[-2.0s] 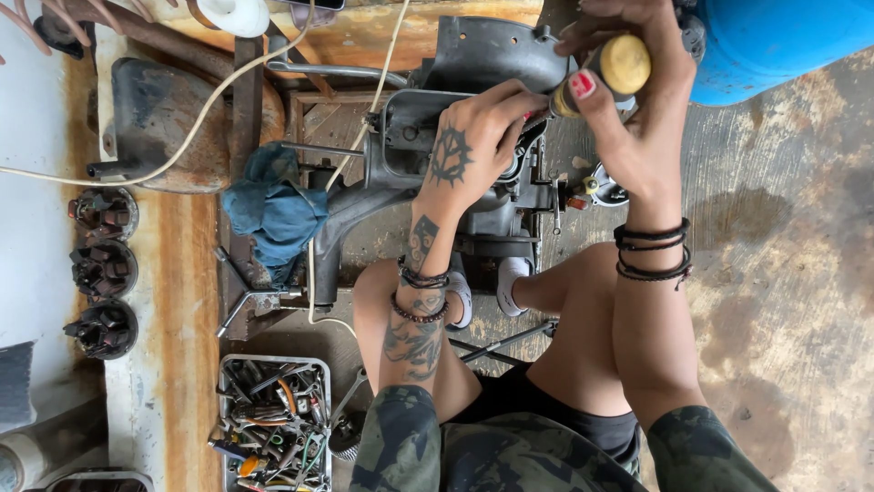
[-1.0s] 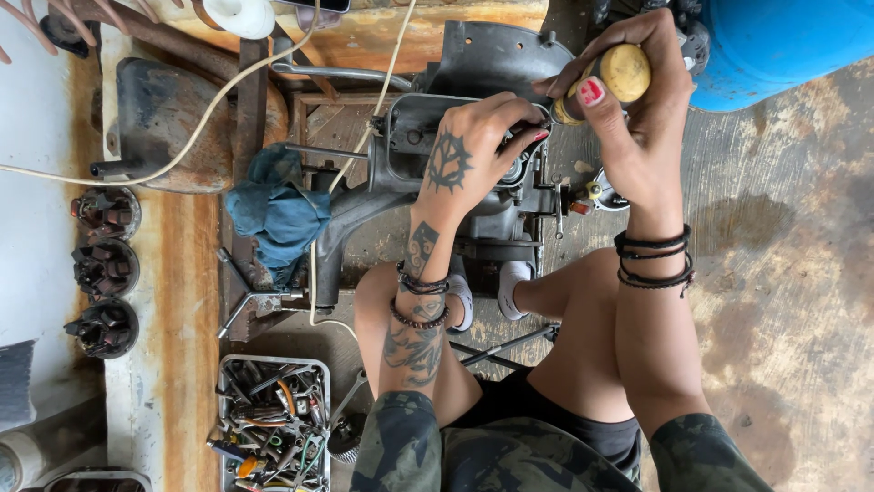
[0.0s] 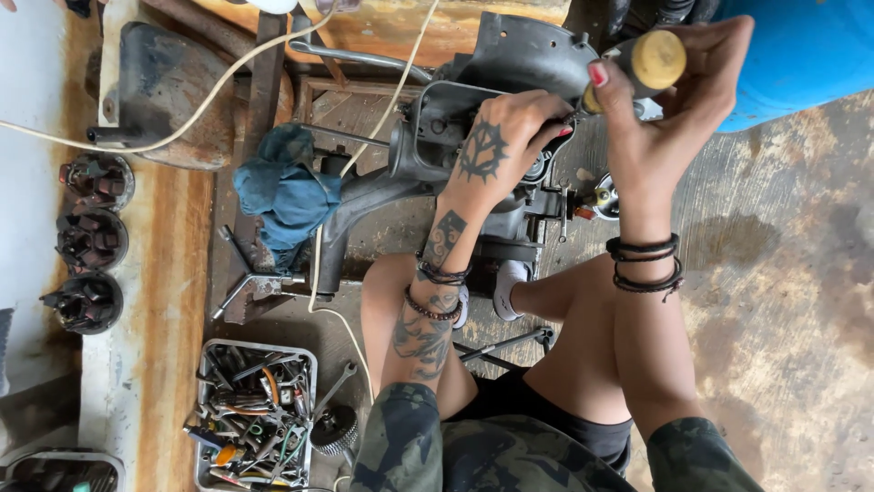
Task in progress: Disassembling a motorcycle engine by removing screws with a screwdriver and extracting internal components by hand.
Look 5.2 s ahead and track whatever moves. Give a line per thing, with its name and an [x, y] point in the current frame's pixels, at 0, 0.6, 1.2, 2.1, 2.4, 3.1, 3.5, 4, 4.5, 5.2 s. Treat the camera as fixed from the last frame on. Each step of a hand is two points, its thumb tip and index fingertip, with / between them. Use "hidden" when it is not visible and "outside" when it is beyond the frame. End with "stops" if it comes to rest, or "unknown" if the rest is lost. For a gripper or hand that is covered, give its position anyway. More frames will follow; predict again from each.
yellow and black screwdriver: [631, 72] [652, 101] [650, 96] [637, 69] [643, 85] [634, 84] [644, 84] [642, 84] [636, 70] [636, 72]
right hand: [591, 58]/[674, 45] [675, 85]/[709, 15] [661, 63]/[677, 49] [638, 90]/[649, 39] [618, 86]/[730, 35] [662, 91]/[640, 48] [672, 88]/[658, 49] [684, 76]/[649, 48] [632, 75]/[696, 7] [653, 77]/[645, 33]

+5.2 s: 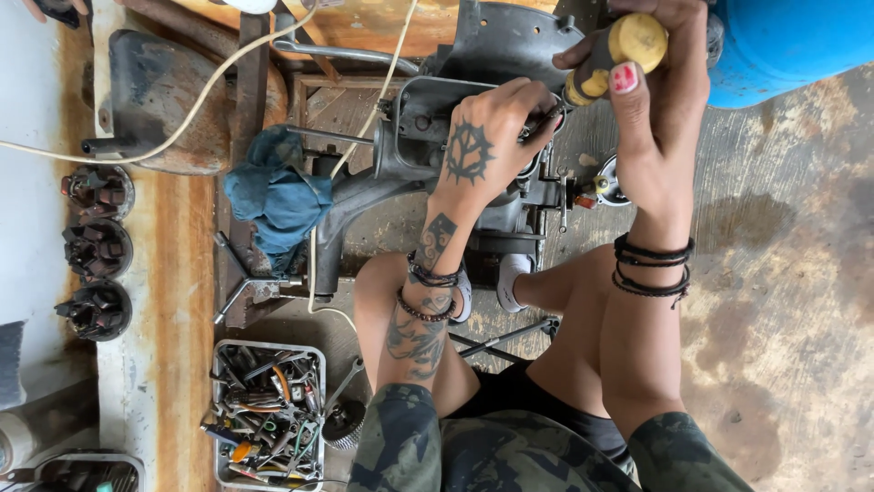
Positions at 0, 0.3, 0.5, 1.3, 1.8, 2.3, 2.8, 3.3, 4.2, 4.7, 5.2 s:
yellow and black screwdriver: [609, 61] [608, 66] [611, 65] [620, 80] [610, 47] [646, 93] [628, 150] [622, 146] [625, 102] [611, 122] [606, 104]
left hand: [558, 112]/[541, 110] [561, 118]/[544, 110] [560, 118]/[547, 109] [554, 125]/[536, 84] [515, 181]/[508, 97] [515, 191]/[517, 109] stops
right hand: [624, 68]/[619, 18] [633, 72]/[618, 25] [638, 70]/[622, 29] [655, 78]/[635, 43] [615, 55]/[624, 6] [692, 107]/[688, 73] [644, 181]/[643, 138] [631, 182]/[636, 137] [615, 134]/[638, 99] [667, 113]/[611, 115] [599, 126]/[612, 91]

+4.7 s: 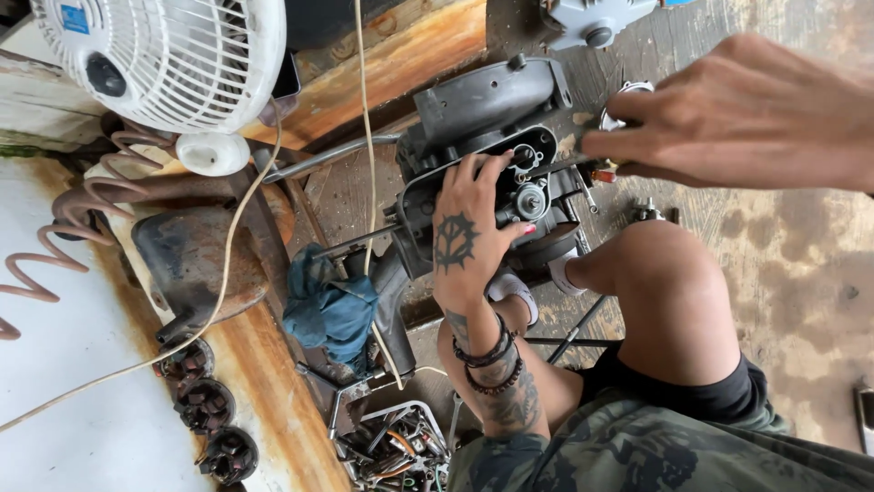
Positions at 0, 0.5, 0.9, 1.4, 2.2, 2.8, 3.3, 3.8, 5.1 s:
yellow and black screwdriver: [608, 145] [596, 133] [702, 99] [658, 249] [606, 196] stops
steel sleeve bolt with washers: hidden hidden hidden hidden hidden hidden hidden [659, 156] [604, 160]
steel sleeve bolt with washers: hidden hidden hidden hidden hidden hidden hidden [659, 160] [582, 188]
left hand: [532, 228]/[507, 153] [535, 225]/[510, 154] [540, 228]/[506, 151] [531, 182]/[510, 162] [429, 206]/[399, 190] [340, 294]/[339, 295] unknown
right hand: [659, 109]/[604, 134] [598, 155]/[594, 114] [679, 136]/[682, 84] [649, 232]/[648, 231] [604, 196]/[618, 189] [620, 154]/[637, 128] [617, 150]/[625, 137] [646, 159]/[653, 144] [588, 211]/[611, 166]

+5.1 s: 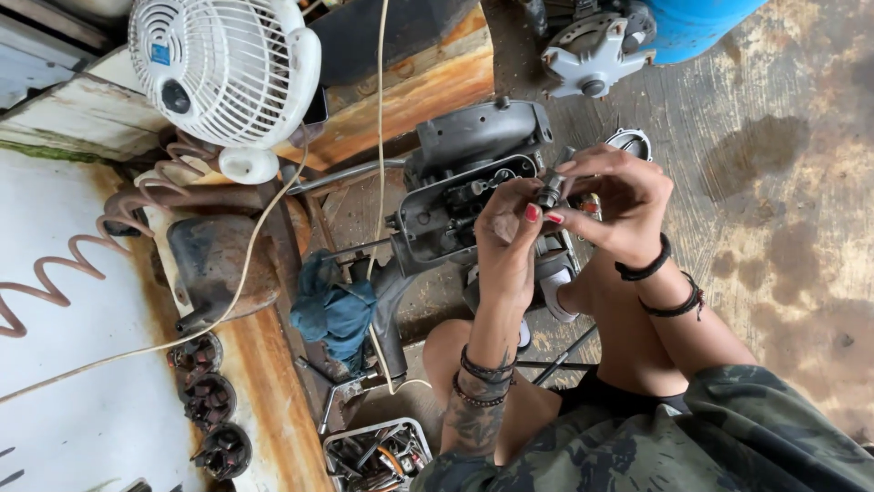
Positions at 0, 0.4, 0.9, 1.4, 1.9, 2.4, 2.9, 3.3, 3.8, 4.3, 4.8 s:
steel sleeve bolt with washers: [561, 171] [620, 135] [568, 164] [529, 207] [489, 207] hidden hidden hidden hidden hidden hidden
steel sleeve bolt with washers: [548, 195] [478, 188] [371, 261] [329, 292] [365, 287] [374, 278] [370, 277] [377, 273] [382, 271] [388, 268] [440, 230]
left hand: [535, 202]/[538, 188] [464, 207]/[476, 183] [364, 280]/[361, 257] [325, 310]/[314, 296] [347, 304]/[358, 281] [354, 296]/[373, 262] [348, 293]/[370, 259] [354, 286]/[378, 255] [358, 288]/[382, 255] [366, 285]/[385, 253] [444, 249]/[430, 230]
right hand: [549, 212]/[566, 176] [640, 135]/[629, 129] [585, 169]/[580, 162] [535, 218]/[536, 202] [501, 217]/[495, 206] [480, 206]/[483, 213] [467, 200]/[483, 208] [474, 200]/[474, 211] [477, 196]/[480, 206] [486, 192]/[480, 205] [512, 232]/[507, 197]

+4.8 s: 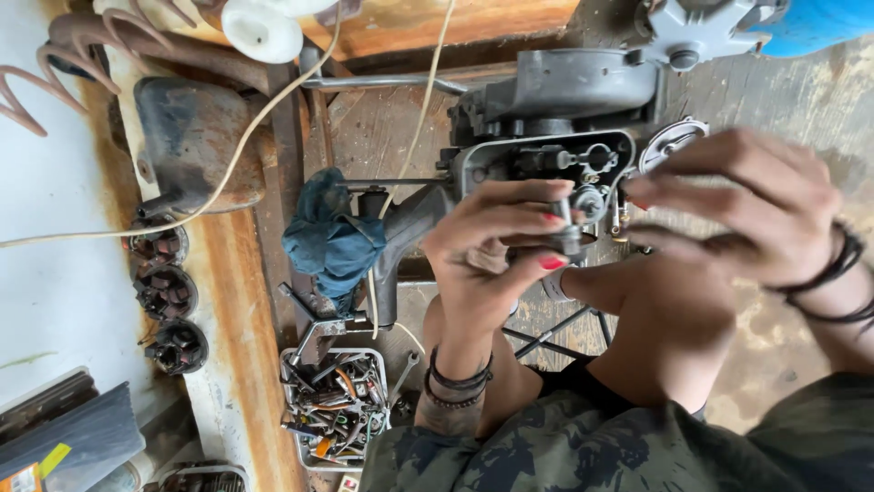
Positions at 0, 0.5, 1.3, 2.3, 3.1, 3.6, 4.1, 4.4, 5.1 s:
steel sleeve bolt with washers: [567, 227] [666, 200] [634, 139] hidden hidden hidden hidden hidden hidden
left hand: [564, 253]/[553, 222] [681, 215]/[665, 196] [618, 158]/[614, 138] [627, 161]/[615, 135] [625, 169]/[614, 139] [596, 171]/[584, 145] [447, 164]/[444, 133] [475, 177]/[463, 141] [536, 155]/[513, 146]
right hand: [622, 236]/[641, 194] [674, 227]/[675, 201] [644, 159]/[634, 136] [619, 143]/[601, 148] [601, 138]/[615, 149] [734, 151]/[727, 160] [648, 198]/[646, 192] [629, 219]/[629, 212] [637, 268]/[637, 265]

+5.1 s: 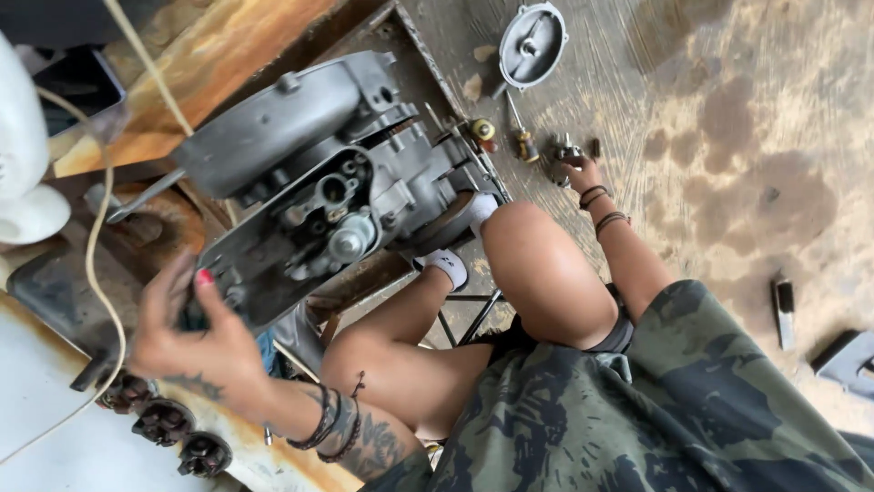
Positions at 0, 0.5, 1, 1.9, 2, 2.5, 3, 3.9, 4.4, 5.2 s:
Y-shaped socket wrench: hidden hidden [242, 290] [256, 354] [240, 373] [176, 288] [169, 102] [244, 144] [247, 138] [273, 165]
left hand: [197, 254]/[185, 248] [178, 286]/[153, 275] [219, 296]/[204, 298] [221, 385]/[214, 394] [198, 412]/[192, 419] [68, 372]/[50, 354] [224, 156]/[176, 121] [121, 226]/[92, 219] [121, 218]/[98, 209] [118, 227]/[113, 213]
right hand: [561, 163]/[561, 158] [501, 185]/[496, 176] [499, 140]/[493, 119] [563, 58]/[555, 49] [572, 38]/[560, 29] [325, 260]/[300, 166] [71, 180]/[108, 115] [250, 81]/[289, 80] [266, 64]/[294, 73] [338, 141]/[315, 111]

